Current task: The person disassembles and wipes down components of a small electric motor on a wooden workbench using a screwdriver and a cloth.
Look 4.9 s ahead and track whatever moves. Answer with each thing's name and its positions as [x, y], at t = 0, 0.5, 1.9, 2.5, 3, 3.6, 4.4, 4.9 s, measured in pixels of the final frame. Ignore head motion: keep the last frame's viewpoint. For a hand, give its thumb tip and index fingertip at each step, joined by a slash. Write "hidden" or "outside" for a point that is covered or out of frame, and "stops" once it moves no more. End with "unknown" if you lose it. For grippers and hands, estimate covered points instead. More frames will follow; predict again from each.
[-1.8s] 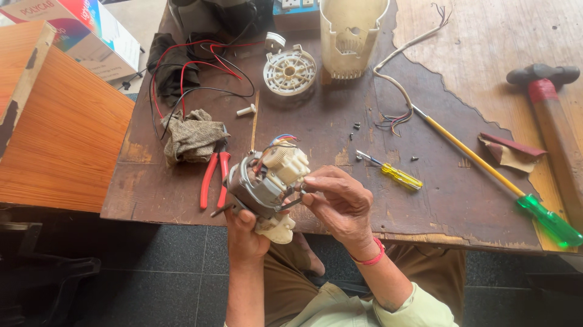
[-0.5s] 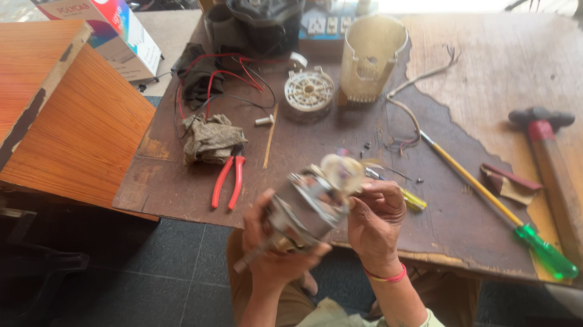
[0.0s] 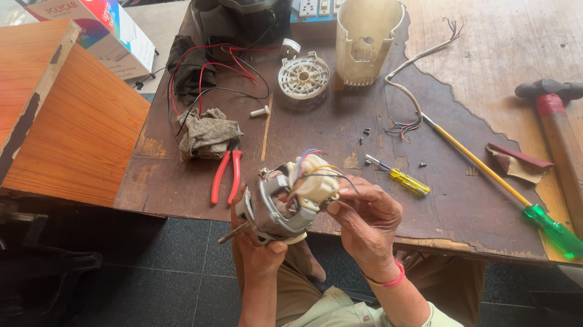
electric motor with plastic gearbox and bracket: [287, 202] [281, 196] [284, 186] [290, 186] [294, 183] [296, 176] [291, 179] [292, 179]
left hand: [281, 246]/[244, 189] [271, 238]/[255, 187] [251, 213]/[275, 178] [270, 217]/[286, 186] [282, 217]/[288, 181] [292, 212]/[271, 175] [275, 213]/[265, 174] [266, 212]/[276, 176]
right hand: [334, 207]/[344, 194] [334, 206]/[339, 190] [322, 201]/[329, 187] [330, 197]/[338, 184] [328, 189]/[335, 181] [335, 183]/[343, 161] [338, 181]/[346, 158] [331, 191]/[336, 171]

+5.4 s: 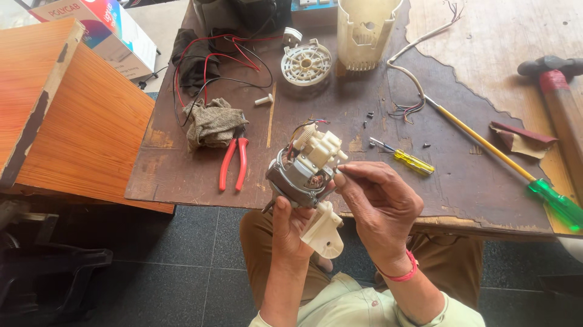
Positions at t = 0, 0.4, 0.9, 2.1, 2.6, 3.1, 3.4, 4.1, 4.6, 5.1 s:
electric motor with plastic gearbox and bracket: [305, 169] [303, 169] [307, 171] [332, 159] [338, 158] [334, 155] [345, 146] stops
small yellow screwdriver: [406, 159] [406, 159] [406, 159] [406, 159] [406, 159] [406, 159] [406, 159] [406, 159] [405, 157] [444, 165]
left hand: [280, 201]/[302, 169] [281, 201]/[309, 174] [281, 201]/[311, 178] [298, 172]/[344, 167] [298, 176]/[336, 168] [308, 174]/[295, 148] [371, 158]/[357, 117] [354, 165]/[356, 127] stops
right hand: [341, 179]/[346, 167] [337, 180]/[339, 166] [339, 181]/[347, 136] [357, 153]/[359, 123] [365, 148]/[365, 126] [363, 147]/[362, 125] [368, 149]/[366, 121] [378, 146]/[376, 129] [411, 170]/[414, 159] [394, 159]/[394, 153]

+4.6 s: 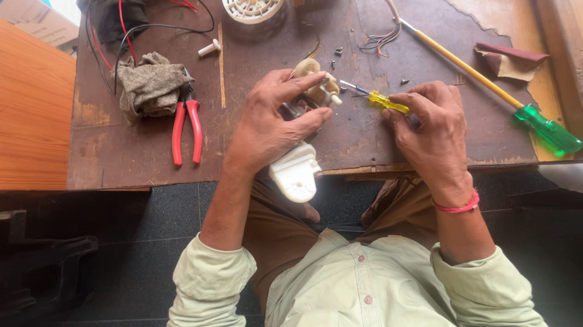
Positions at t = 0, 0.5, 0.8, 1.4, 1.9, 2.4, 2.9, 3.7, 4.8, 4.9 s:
small yellow screwdriver: [381, 100] [424, 107] [424, 107] [424, 107] hidden hidden hidden [392, 110] [393, 102] [393, 102]
small metal screw: [343, 90] [343, 90] [339, 90] [329, 91] [332, 88] [333, 84] [334, 81] [331, 86] [334, 89] [335, 89]
left hand: [326, 117]/[321, 74] [328, 119]/[321, 75] [328, 123]/[325, 78] [327, 124]/[324, 80] [327, 126]/[323, 83] [325, 126]/[323, 84] [328, 127]/[333, 81] [327, 126]/[325, 82] stops
right hand: [390, 112]/[393, 99] [371, 102]/[369, 95] [347, 90]/[342, 84] [336, 90]/[335, 87] [340, 83]/[343, 79] [335, 84]/[337, 80] [333, 88]/[341, 82] [398, 121]/[401, 111] [396, 117]/[399, 101] [398, 117]/[400, 100]

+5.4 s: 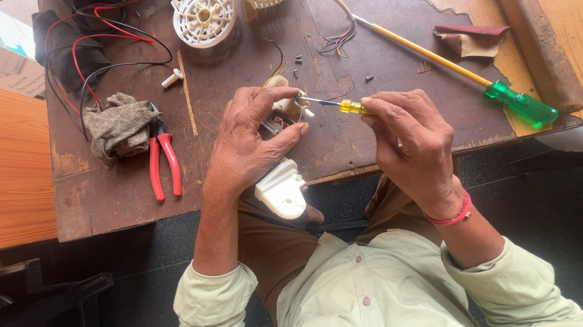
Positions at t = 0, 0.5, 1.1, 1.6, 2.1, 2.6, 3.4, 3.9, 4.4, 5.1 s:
electric motor with plastic gearbox and bracket: [281, 116] [286, 115] [287, 118] [291, 116] [291, 117] [295, 109] [304, 113] [302, 114] [300, 119] [278, 118]
small yellow screwdriver: [352, 107] [351, 103] [351, 103] [357, 94] [350, 97] [363, 98] [359, 94] [360, 99] [379, 97] [382, 81]
left hand: [304, 132]/[293, 91] [307, 131]/[296, 92] [316, 132]/[305, 93] [318, 131]/[305, 92] [315, 130]/[305, 93] [325, 123]/[317, 82] [327, 128]/[323, 81] [324, 130]/[307, 86] [327, 134]/[300, 72] [288, 129]/[267, 93]
right hand: [369, 116]/[365, 100] [365, 114]/[363, 100] [359, 105]/[360, 98] [358, 103]/[368, 93] [364, 107]/[345, 82] [372, 105]/[363, 88] [367, 101]/[364, 85] [357, 108]/[356, 89] [364, 99]/[366, 88] [301, 204]/[296, 198]

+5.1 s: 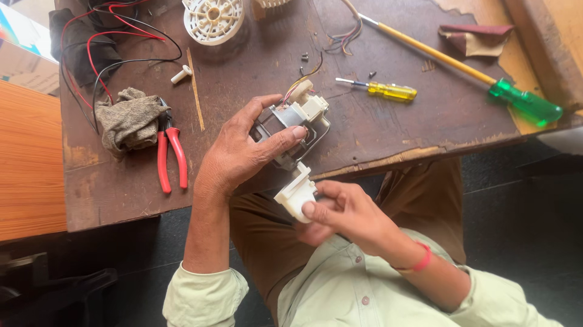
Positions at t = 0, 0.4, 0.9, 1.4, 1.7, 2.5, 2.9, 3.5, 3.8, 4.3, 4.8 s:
electric motor with plastic gearbox and bracket: [290, 125] [281, 101] [246, 122] [231, 107] [256, 116] [278, 126] [255, 106] [237, 120] [225, 117] [216, 140] [210, 155]
left hand: [300, 135]/[280, 101] [294, 166]/[248, 69] [265, 199]/[228, 98] [259, 131]/[200, 76] [273, 182]/[227, 91] [288, 188]/[258, 102] [282, 131]/[228, 82] [242, 156]/[209, 90] [222, 135]/[205, 88] [213, 170]/[198, 110] [194, 196]/[186, 128]
right hand: [308, 208]/[302, 203] [310, 201]/[296, 174] [335, 180]/[301, 167] [308, 197]/[297, 163] [307, 194]/[300, 147] [315, 189]/[298, 175] [313, 205]/[305, 146] [309, 193]/[310, 161] [299, 195]/[291, 182] [311, 195]/[317, 170] [304, 227]/[294, 218]

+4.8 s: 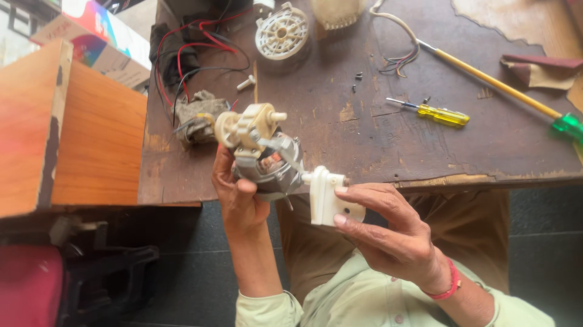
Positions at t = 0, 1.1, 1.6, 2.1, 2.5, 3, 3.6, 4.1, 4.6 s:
electric motor with plastic gearbox and bracket: [264, 154] [265, 182] [271, 176] [283, 172] [294, 179] [319, 205] [342, 226] [324, 201] [320, 182]
left hand: [248, 189]/[244, 129] [244, 228]/[242, 154] [248, 212]/[255, 144] [264, 206]/[264, 150] [273, 223]/[273, 152] [299, 250]/[301, 176] [313, 272]/[331, 195] [310, 244]/[310, 175] [312, 221]/[294, 162]
right hand: [343, 230]/[336, 219] [324, 283]/[337, 244] [349, 262]/[345, 249] [366, 225]/[372, 206] [369, 220]/[363, 199] [369, 201]/[359, 169] [388, 233]/[373, 189] [361, 227]/[366, 174] [362, 202]/[363, 184]

